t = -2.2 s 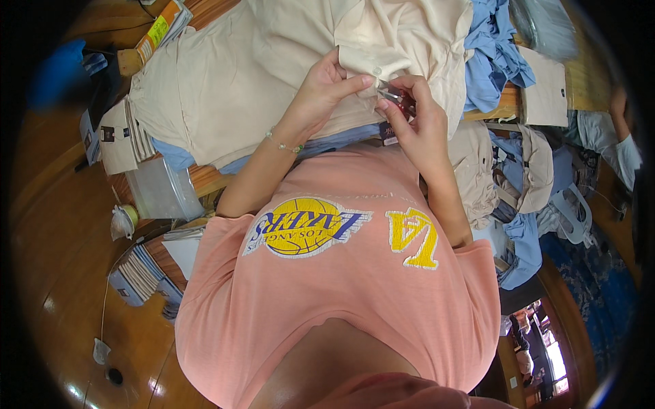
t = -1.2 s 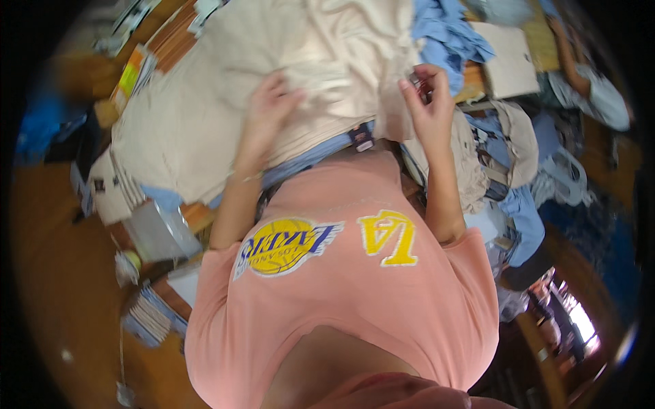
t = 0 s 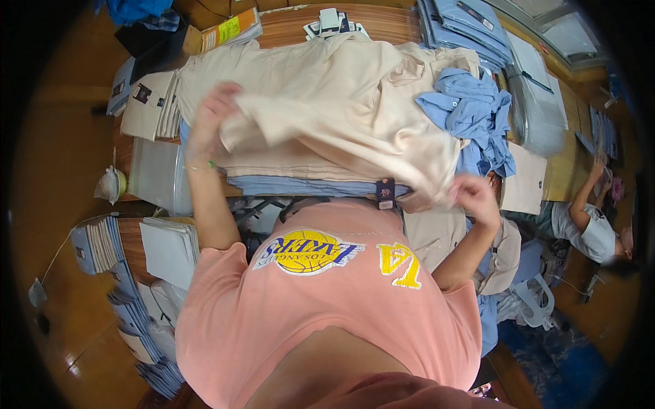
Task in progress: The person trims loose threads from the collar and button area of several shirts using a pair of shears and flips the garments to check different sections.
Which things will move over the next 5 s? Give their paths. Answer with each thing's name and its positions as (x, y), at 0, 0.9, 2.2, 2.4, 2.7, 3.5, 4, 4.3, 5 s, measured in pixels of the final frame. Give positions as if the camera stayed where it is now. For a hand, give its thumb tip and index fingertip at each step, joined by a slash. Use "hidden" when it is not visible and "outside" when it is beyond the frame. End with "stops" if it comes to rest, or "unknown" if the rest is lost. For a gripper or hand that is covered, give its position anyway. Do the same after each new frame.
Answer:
cream button-up shirt: (343, 112) (329, 79) (321, 114) (320, 107) (346, 148) (371, 176) (428, 273) (436, 279) (453, 253)
left hand: (243, 109)/(245, 88) (167, 54)/(157, 50) (202, 134)/(213, 125) (199, 174)/(203, 164) (230, 185)/(243, 176) (165, 105)/(202, 79) (431, 185)/(441, 179) (471, 212)/(470, 216) (448, 192)/(442, 194)
right hand: (459, 179)/(456, 172) outside (419, 41)/(427, 40) (473, 94)/(473, 91) (445, 145)/(445, 147) (518, 260)/(519, 258) (470, 372)/(470, 368) (447, 356)/(450, 349) (443, 328)/(444, 328)

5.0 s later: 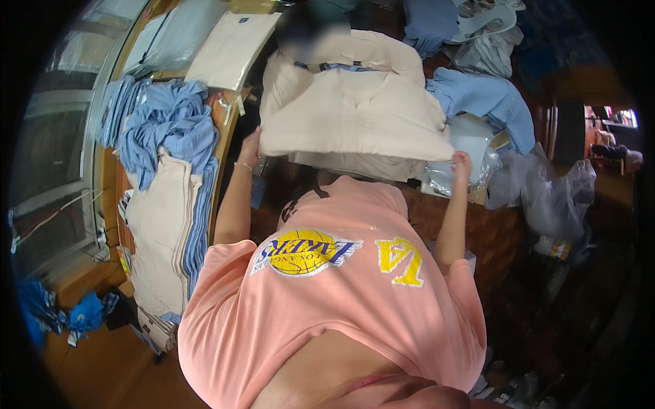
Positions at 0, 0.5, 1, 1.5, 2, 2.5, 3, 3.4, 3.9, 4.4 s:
cream button-up shirt: (353, 118) (355, 129) (350, 111) (334, 131) stops
cream button-up shirt: (161, 233) (161, 233) (161, 233) (161, 233) (167, 228) (159, 240) (179, 233) (183, 234) (175, 235) (146, 248)
left hand: (261, 126)/(268, 129) (286, 105)/(286, 106) (260, 123)/(265, 122) (239, 211)/(239, 205) (187, 284)/(182, 281) (159, 292)/(163, 289) (174, 247)/(168, 244) (170, 246)/(167, 243) (154, 248)/(150, 244) (105, 278)/(103, 275)
right hand: (454, 156)/(456, 153) (446, 140)/(443, 137) (455, 148)/(452, 147) (384, 140)/(384, 140) (187, 195)/(179, 198) (179, 176)/(178, 173) (175, 235)/(173, 228) (177, 229)/(177, 225) (163, 241)/(161, 233) (95, 250)/(95, 245)

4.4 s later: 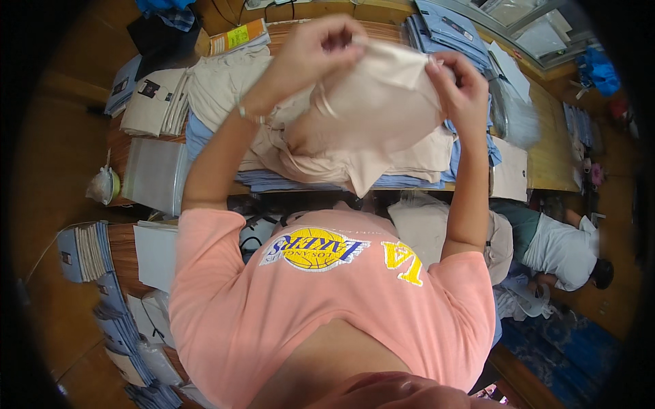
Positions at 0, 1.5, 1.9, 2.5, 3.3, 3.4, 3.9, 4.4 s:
cream button-up shirt: (358, 112) (360, 129) (347, 131) (341, 125) (370, 254) (413, 254) (498, 290) (441, 198)
left hand: (358, 52)/(357, 45) (346, 157)/(351, 149) (309, 101)/(307, 86) (341, 188)/(341, 194) (258, 75)/(282, 65) (369, 99)/(380, 97) (485, 185)/(484, 190) (394, 207)/(386, 189)
right hand: (430, 66)/(430, 62) (388, 168)/(392, 165) (404, 144)/(409, 135) (415, 128)/(420, 134) (512, 359)/(514, 355) (501, 371)/(502, 368) (489, 349)/(488, 347) (419, 312)/(421, 313)

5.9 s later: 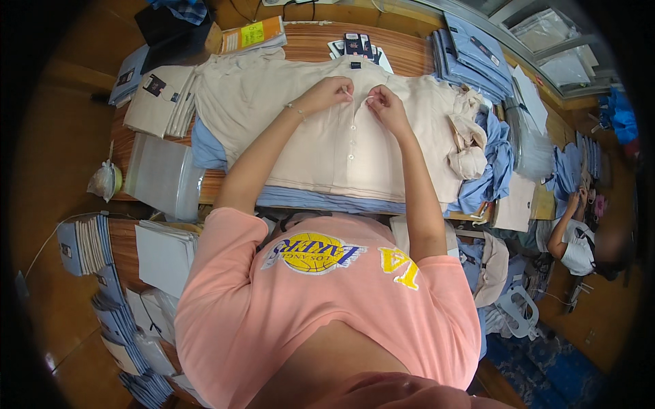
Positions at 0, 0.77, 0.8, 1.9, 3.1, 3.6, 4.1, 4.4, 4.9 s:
cream button-up shirt: (343, 133) (372, 54) (390, 53) (413, 128) (416, 140) (412, 137) stops
left hand: (350, 101)/(353, 96) outside outside (352, 161)/(354, 155) (364, 166)/(364, 160) stops
right hand: (369, 100)/(369, 97) (427, 23)/(423, 19) (454, 11)/(450, 5) (378, 169)/(381, 159) (392, 187)/(397, 182) stops

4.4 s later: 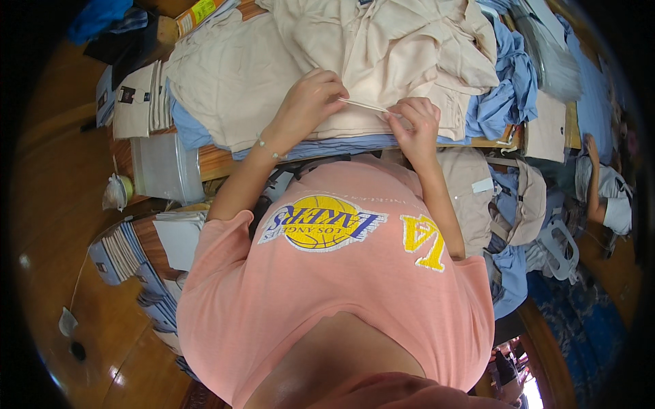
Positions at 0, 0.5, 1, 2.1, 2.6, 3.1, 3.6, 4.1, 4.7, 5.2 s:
cream button-up shirt: (379, 51) (377, 51) (381, 50) (355, 5) (398, 126) (462, 231) (487, 192) (453, 182) stops
cream button-up shirt: (235, 87) (235, 87) (235, 87) (235, 87) (235, 87) (235, 87) (235, 87) (235, 87) (235, 87) (322, 79)
left hand: (342, 103)/(341, 96) (344, 105)/(343, 98) (344, 104)/(344, 97) (241, 37)/(254, 29) (102, 82)/(106, 65) (521, 160)/(523, 157) (487, 137)/(488, 137) (421, 171)/(422, 153) (304, 129)/(304, 116) (257, 136)/(256, 128)

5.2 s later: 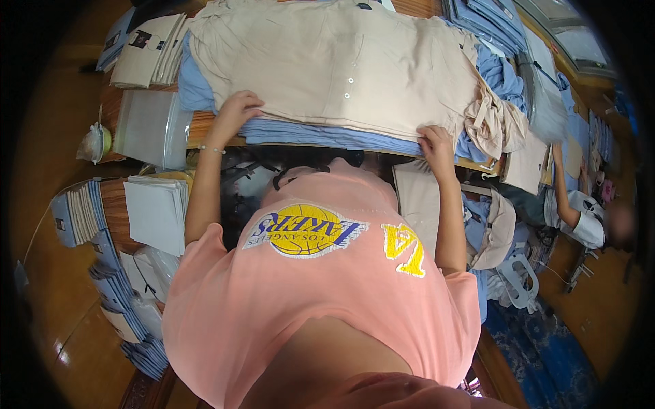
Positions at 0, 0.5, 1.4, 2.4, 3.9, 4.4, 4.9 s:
cream button-up shirt: (343, 72) (337, 70) (355, 92) (380, 63) (381, 79) stops
left hand: (259, 113)/(259, 105) (254, 95)/(252, 94) (366, 94)/(368, 86) (359, 77)/(362, 68) (342, 118)/(341, 111) (342, 116)/(340, 109) (338, 84)/(343, 73)
right hand: (424, 139)/(424, 132) (429, 135)/(429, 130) (379, 96)/(382, 95) (425, 84)/(427, 76) (386, 134)/(391, 130) (385, 133)/(391, 129) (395, 127)/(401, 119)

